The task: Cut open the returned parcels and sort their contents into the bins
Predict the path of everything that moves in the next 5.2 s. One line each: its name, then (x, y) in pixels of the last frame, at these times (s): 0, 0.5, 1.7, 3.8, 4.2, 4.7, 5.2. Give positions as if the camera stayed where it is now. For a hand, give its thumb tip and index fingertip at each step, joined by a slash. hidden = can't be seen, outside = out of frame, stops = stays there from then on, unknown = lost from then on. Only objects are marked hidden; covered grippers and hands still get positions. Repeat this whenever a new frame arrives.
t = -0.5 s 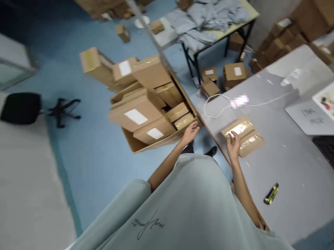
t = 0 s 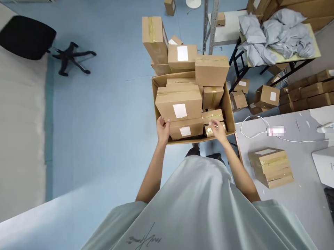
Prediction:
large wide cardboard parcel: (179, 103) (179, 104) (326, 247) (290, 198) stops
large long cardboard parcel: (186, 129) (186, 129) (186, 129) (185, 125) (208, 115) outside outside
left hand: (169, 118)/(163, 115) (163, 104)/(160, 102) outside (174, 126)/(172, 124) (192, 110)/(188, 102) (333, 186)/outside outside

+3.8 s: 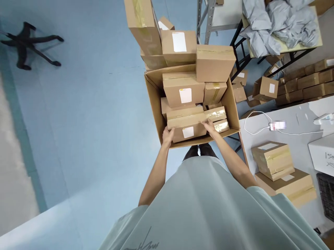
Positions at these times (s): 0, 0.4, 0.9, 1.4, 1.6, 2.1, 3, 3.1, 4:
large long cardboard parcel: (187, 125) (219, 118) outside outside (303, 226) (294, 211) (303, 212) stops
yellow and black utility knife: hidden (276, 213) (276, 213) hidden hidden hidden (269, 202) (272, 214) (275, 230)
left hand: (175, 127)/(173, 124) (200, 113)/(194, 104) outside outside (321, 211)/(321, 214) (294, 199)/(298, 197) (269, 201)/(279, 199) (269, 201)/(279, 199) (245, 162)/(244, 153)
right hand: (200, 121)/(202, 117) (236, 138)/(236, 132) outside/(310, 237) outside (295, 240)/(282, 224) (290, 236)/(281, 225) (265, 206)/(264, 206) (267, 216)/(265, 217) (274, 179)/(265, 170)

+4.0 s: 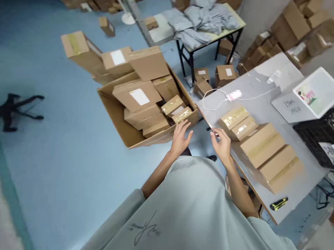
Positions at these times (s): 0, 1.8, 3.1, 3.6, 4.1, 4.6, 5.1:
large wide cardboard parcel: (259, 146) (259, 146) (259, 146) (259, 146) (256, 142) (252, 143) (257, 138)
large long cardboard parcel: (279, 169) (279, 169) (279, 169) (279, 169) (279, 166) (274, 165) (280, 160)
small yellow-taped cardboard parcel: (182, 115) (171, 113) (322, 218) (282, 187) stops
left hand: (191, 131)/(191, 124) (164, 117)/(165, 118) (321, 203)/(328, 195) (284, 181)/(286, 181) (253, 153)/(248, 136) (236, 150)/(243, 143) (240, 143)/(248, 139)
right hand: (211, 132)/(208, 130) (178, 110)/(182, 107) (307, 233)/(310, 237) (271, 188)/(266, 185) (268, 174)/(273, 174) (252, 173)/(270, 181) (258, 165)/(274, 173)

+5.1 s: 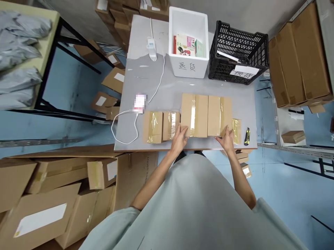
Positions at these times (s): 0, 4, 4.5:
small taped cardboard parcel with teal-marked label: (153, 127) (213, 128) (193, 138)
large wide cardboard parcel: (195, 115) (194, 86) (194, 86)
large long cardboard parcel: (220, 116) (219, 89) (219, 89)
left hand: (185, 137)/(187, 127) (209, 137)/(205, 131) (180, 133)/(182, 134)
right hand: (213, 135)/(227, 126) (216, 121)/(220, 117) (201, 138)/(203, 133)

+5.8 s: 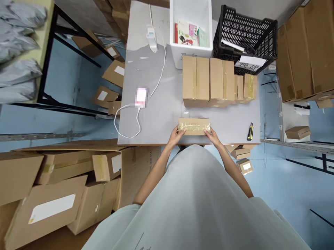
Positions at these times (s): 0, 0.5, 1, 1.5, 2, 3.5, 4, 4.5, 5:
small taped cardboard parcel with teal-marked label: (194, 126) (193, 101) (193, 114) (196, 127) (201, 121) (199, 124) (199, 124) (198, 129) (195, 127)
left hand: (187, 126)/(184, 124) (183, 102)/(180, 101) (185, 123)/(181, 117) (186, 129)/(183, 125) (190, 126)/(188, 121) (186, 125)/(185, 124) (186, 125)/(185, 124) (184, 127)/(182, 125) (185, 128)/(182, 126)
right hand: (204, 128)/(203, 124) (203, 102)/(202, 102) (206, 121)/(207, 116) (207, 128)/(206, 125) (212, 124)/(212, 119) (211, 126)/(211, 122) (212, 126)/(211, 123) (212, 127)/(210, 125) (206, 130)/(206, 126)

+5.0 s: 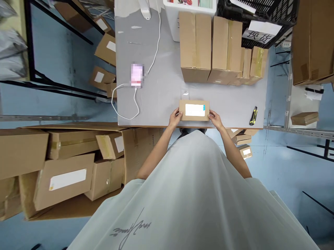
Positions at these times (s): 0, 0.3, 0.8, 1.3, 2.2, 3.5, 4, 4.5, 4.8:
small taped cardboard parcel with teal-marked label: (194, 110) (195, 109) (197, 109) (209, 102) (204, 104) (195, 111) (196, 109) (201, 103) (208, 104)
left hand: (183, 110)/(181, 108) (183, 117)/(182, 112) (184, 109)/(182, 107) (205, 111)/(208, 111) (195, 110)/(192, 103) (185, 113)/(185, 110) (190, 116)/(188, 108) (195, 113)/(193, 105) (196, 111)/(194, 108)
right hand: (206, 113)/(206, 110) (204, 119)/(206, 113) (210, 109)/(210, 108) (215, 109)/(219, 100) (210, 113)/(214, 100) (207, 111)/(203, 114) (202, 116)/(203, 108) (217, 106)/(217, 104) (220, 110)/(219, 108)

